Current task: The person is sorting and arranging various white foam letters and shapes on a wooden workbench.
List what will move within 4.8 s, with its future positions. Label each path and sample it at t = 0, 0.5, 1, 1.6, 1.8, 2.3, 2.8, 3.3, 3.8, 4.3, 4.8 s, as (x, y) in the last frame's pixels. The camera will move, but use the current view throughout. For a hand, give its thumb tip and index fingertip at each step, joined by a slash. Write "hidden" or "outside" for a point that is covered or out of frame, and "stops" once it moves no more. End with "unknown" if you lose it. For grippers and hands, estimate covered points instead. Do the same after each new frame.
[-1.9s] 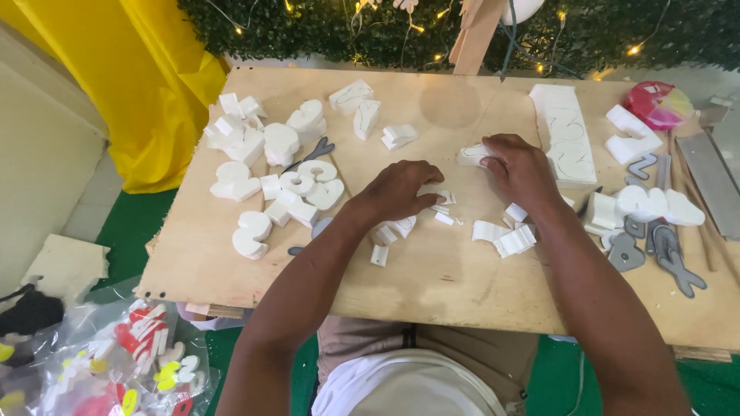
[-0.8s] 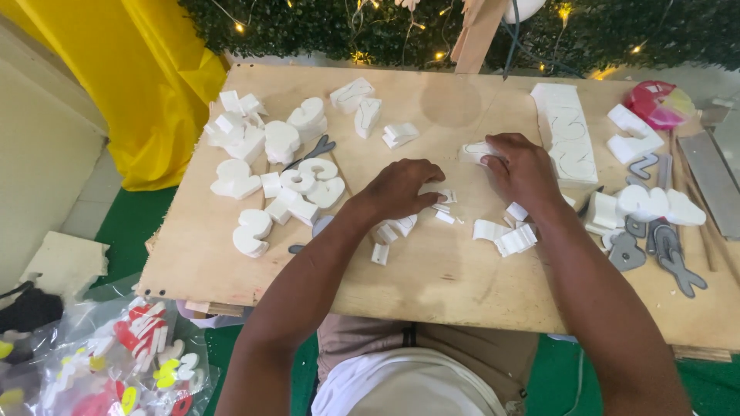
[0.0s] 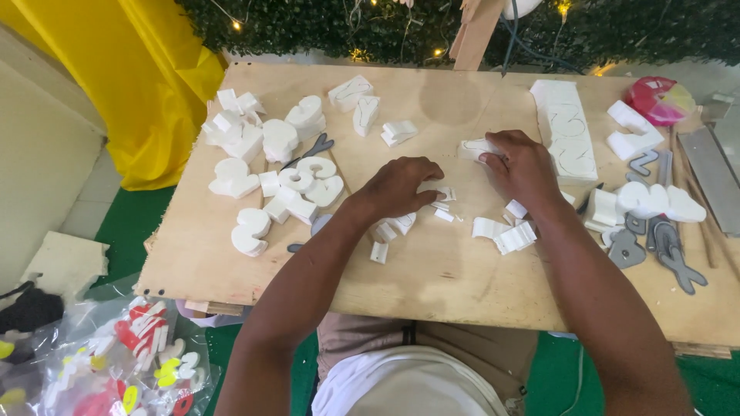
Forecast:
left hand: (433, 194)/(440, 177) (435, 196)/(439, 177) (435, 195)/(440, 176) (435, 195)/(440, 176) (434, 195)/(439, 176) (441, 171)/(445, 157) (449, 156)/(455, 132) (453, 153)/(457, 142) stops

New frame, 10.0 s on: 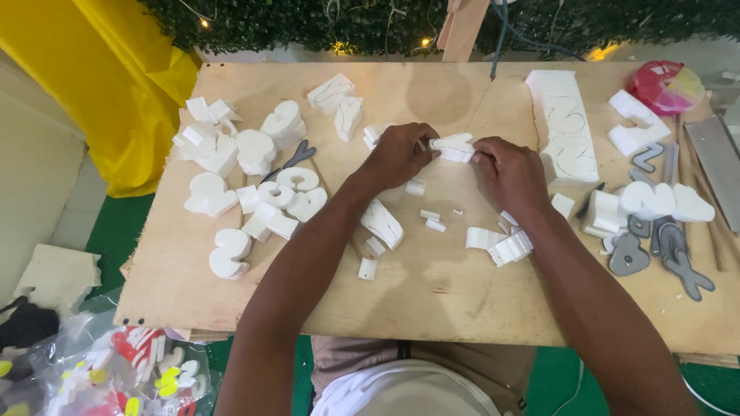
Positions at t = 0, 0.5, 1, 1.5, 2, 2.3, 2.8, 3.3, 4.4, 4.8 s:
left hand: (432, 155)/(436, 140) (430, 154)/(435, 140) (430, 153)/(434, 142) (428, 154)/(432, 141) (426, 153)/(431, 141) (425, 153)/(428, 141) (423, 152)/(429, 140) (424, 153)/(427, 140) (420, 149)/(425, 135) (418, 147)/(423, 134)
right hand: (482, 153)/(476, 146) (481, 153)/(474, 142) (482, 154)/(475, 141) (480, 156)/(472, 141) (480, 155)/(471, 139) (480, 157)/(471, 138) (478, 160)/(470, 138) (479, 163)/(470, 136) stops

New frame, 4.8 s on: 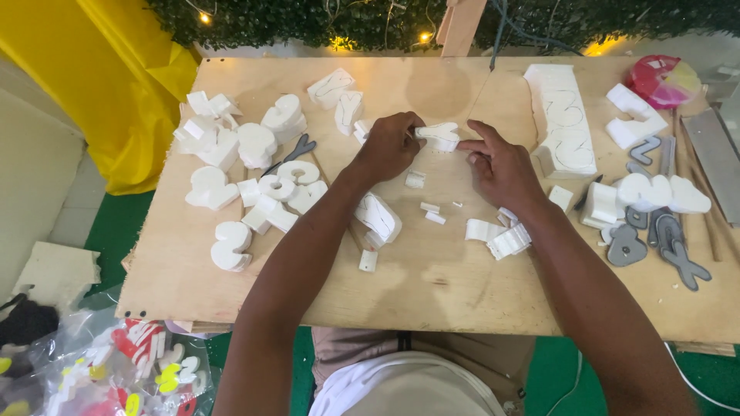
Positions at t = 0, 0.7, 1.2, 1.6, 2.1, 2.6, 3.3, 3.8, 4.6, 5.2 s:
white foam letter Y: (439, 135) (436, 133) (426, 116) (417, 71) (473, 156) (466, 173) (494, 154) (480, 165) (453, 168) (463, 163)
thin white foam offcut: hidden hidden hidden hidden hidden hidden (394, 162) (366, 175) stops
left hand: (416, 142)/(422, 128) (414, 139)/(420, 127) (408, 131)/(407, 123) (397, 100)/(394, 85) (444, 172)/(450, 153) (437, 182)/(448, 164) (383, 167)/(392, 145) (405, 170)/(396, 142) (435, 177)/(437, 162) (436, 178)/(447, 152)
right hand: (478, 158)/(468, 124) (477, 161)/(466, 127) (489, 152)/(486, 117) (506, 143)/(502, 113) (527, 135)/(511, 108) (485, 167)/(477, 142) (520, 147)/(511, 133) (507, 156)/(496, 145) (478, 176)/(472, 151) (495, 160)/(485, 146)

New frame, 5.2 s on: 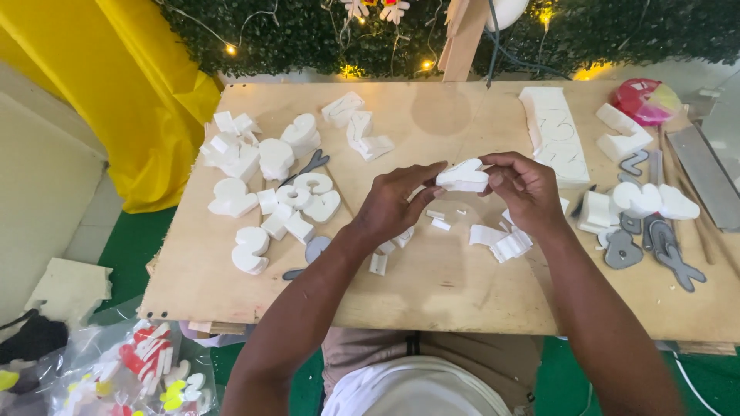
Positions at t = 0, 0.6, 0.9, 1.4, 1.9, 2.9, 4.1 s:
left hand: (439, 190)/(449, 167) (441, 191)/(445, 170) (451, 198)/(453, 180) (455, 210)/(449, 196) (457, 208)/(449, 189) (455, 209)/(455, 162) (444, 196)/(452, 178)
right hand: (492, 175)/(483, 162) (486, 188)/(479, 163) (489, 177)/(482, 156) (487, 182)/(479, 165) (467, 202)/(467, 160) (475, 192)/(469, 161) (478, 185)/(471, 175)

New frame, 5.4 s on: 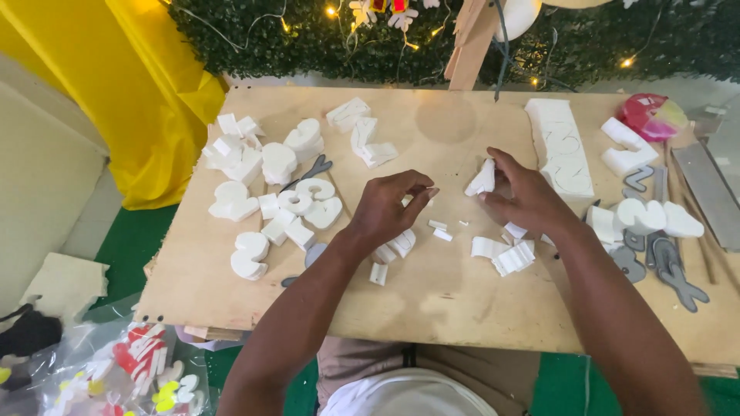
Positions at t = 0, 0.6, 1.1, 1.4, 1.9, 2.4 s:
right hand: (483, 196)/(491, 152) (484, 190)/(480, 148) stops

